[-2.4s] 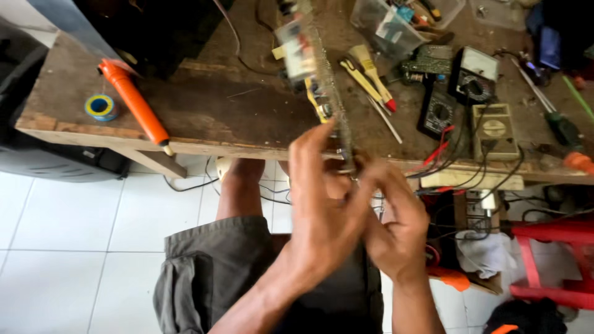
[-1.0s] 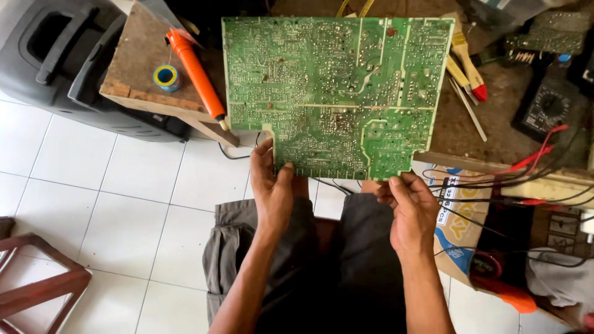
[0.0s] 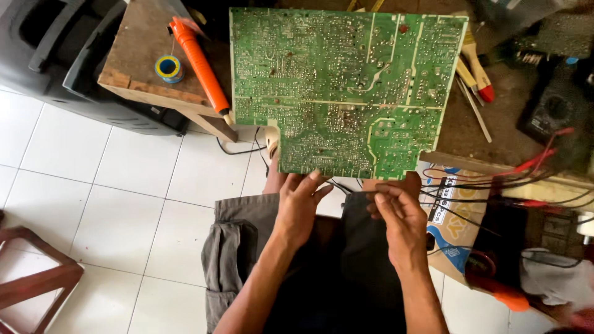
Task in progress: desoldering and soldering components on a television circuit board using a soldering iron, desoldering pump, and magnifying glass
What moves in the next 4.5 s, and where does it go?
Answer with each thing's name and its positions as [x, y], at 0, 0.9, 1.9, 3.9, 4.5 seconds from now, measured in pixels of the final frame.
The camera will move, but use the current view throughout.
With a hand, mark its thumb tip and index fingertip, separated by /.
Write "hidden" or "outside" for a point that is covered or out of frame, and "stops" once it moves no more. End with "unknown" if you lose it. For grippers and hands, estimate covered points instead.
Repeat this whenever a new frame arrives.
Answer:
blue and yellow solder wire spool: [168, 69] [168, 69] [168, 69] hidden [343, 172]
left hand: [321, 174]/[314, 160] [335, 148]/[325, 125] [331, 156]/[325, 140] [169, 84]/[178, 72] [370, 166]/[368, 168]
right hand: [378, 199]/[377, 189] [368, 154]/[360, 139] [388, 152]/[384, 133] [557, 187]/[568, 168] [404, 183]/[416, 168]

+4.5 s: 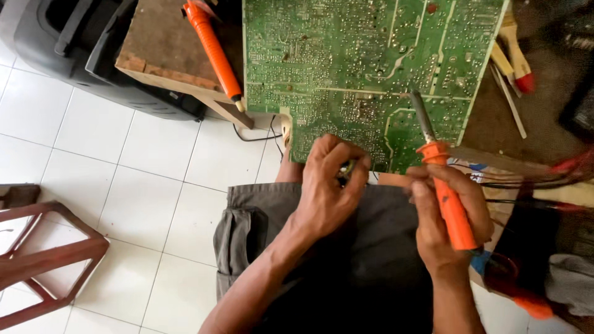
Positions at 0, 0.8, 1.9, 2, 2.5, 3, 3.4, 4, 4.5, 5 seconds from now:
blue and yellow solder wire spool: [345, 171] [340, 174] [342, 148] [343, 148] [345, 147] [346, 146] [331, 159] [342, 152] [346, 147] [350, 145]
orange soldering iron: [442, 176] [451, 160] [459, 166] [460, 166] [463, 158] [462, 159] [468, 161] [463, 163] stops
left hand: [374, 166]/[372, 168] [357, 148]/[353, 151] [354, 132]/[348, 136] [354, 132]/[348, 136] [354, 130]/[349, 135] [355, 131]/[350, 136] [345, 143]/[339, 145] [354, 136]/[349, 138] [354, 131]/[350, 135] [356, 130]/[352, 134]
right hand: [410, 186]/[424, 170] [458, 170]/[463, 142] [461, 165]/[456, 156] [463, 162]/[459, 154] [465, 155]/[463, 148] [463, 157]/[462, 148] [482, 165]/[480, 155] [466, 160]/[465, 152] stops

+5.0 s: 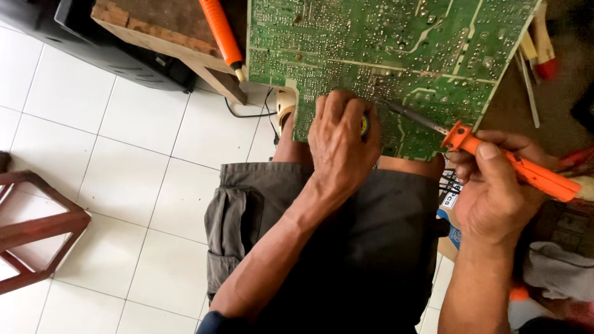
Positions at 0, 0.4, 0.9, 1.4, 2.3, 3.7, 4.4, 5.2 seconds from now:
blue and yellow solder wire spool: [363, 125] [364, 125] [346, 143] [305, 184] [303, 191] [353, 129] [356, 127] [360, 126]
orange soldering iron: [482, 148] [481, 149] [480, 150] [498, 153] [584, 166] [502, 95] [494, 95] [493, 79]
left hand: [369, 109]/[365, 113] [371, 108]/[368, 111] [349, 135]/[345, 136] [319, 175]/[315, 179] [326, 178]/[320, 184] [364, 110]/[360, 113] stops
right hand: [484, 148]/[486, 137] [482, 150]/[480, 138] [482, 153]/[480, 140] [499, 159]/[502, 142] outside [496, 85]/[502, 84] [491, 84]/[500, 81] [489, 69]/[494, 68]

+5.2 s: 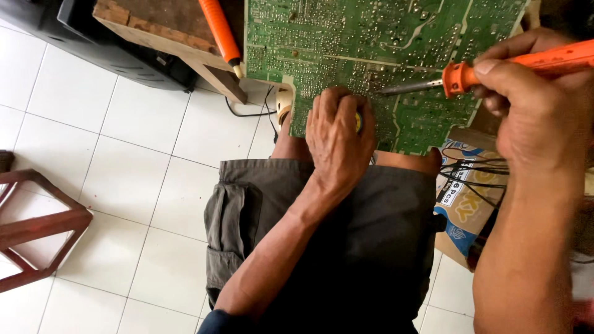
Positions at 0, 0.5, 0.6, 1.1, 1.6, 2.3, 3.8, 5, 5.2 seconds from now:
blue and yellow solder wire spool: [357, 122] [359, 120] [359, 120] [354, 122] [340, 135] [350, 123] [355, 122] stops
left hand: [365, 103]/[360, 108] [364, 102]/[359, 107] [363, 103]/[361, 106] [359, 108]/[354, 108] [350, 119]/[343, 118] [358, 110]/[355, 108] [363, 107]/[359, 107] stops
right hand: [484, 64]/[488, 63] [481, 64]/[486, 61] [482, 63]/[488, 60] [480, 63]/[487, 61] [511, 64]/[515, 59] [488, 71]/[492, 68] [492, 72]/[495, 68] [481, 65]/[485, 62] [481, 65]/[487, 63]

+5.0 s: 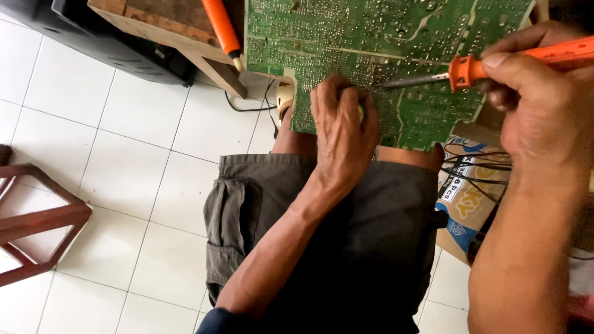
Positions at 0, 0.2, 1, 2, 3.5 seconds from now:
blue and yellow solder wire spool: [360, 113] [360, 112] [354, 115] [285, 173] [289, 163]
orange soldering iron: [492, 68] [492, 69] [491, 68] [542, 149] outside
left hand: [362, 98]/[361, 98] [365, 98]/[364, 99] [339, 118]/[337, 113] [297, 165]/[293, 164] [288, 158]/[283, 151]
right hand: [488, 58]/[493, 54] [488, 58]/[494, 55] [488, 61]/[491, 58] [560, 179]/[534, 150] outside

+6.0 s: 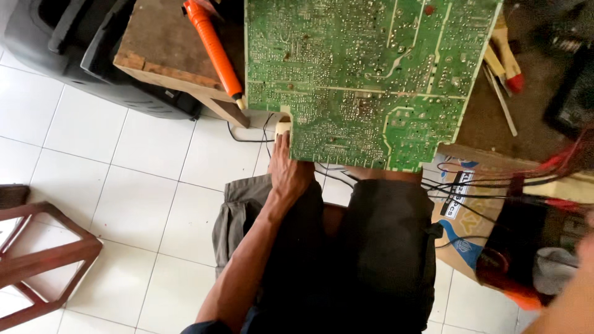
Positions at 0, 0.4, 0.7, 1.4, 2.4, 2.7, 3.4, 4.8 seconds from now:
orange soldering iron: hidden hidden hidden hidden hidden hidden outside [490, 142]
round magnifying glass lens: hidden [406, 132] [372, 141] [387, 146] [393, 149] [399, 164] [364, 194] [386, 155]
left hand: [304, 163]/[299, 132] [297, 166]/[302, 153] [308, 156]/[295, 125] [304, 152]/[296, 124] [301, 152]/[303, 144] [313, 197]/[305, 170] [371, 196]/[370, 206] [370, 171]/[379, 168]
right hand: outside [394, 154]/[394, 147] [383, 160]/[383, 157] [395, 169]/[397, 162] [396, 174]/[395, 169] [375, 193]/[376, 191] [530, 224]/[519, 196] [497, 142]/[493, 132]

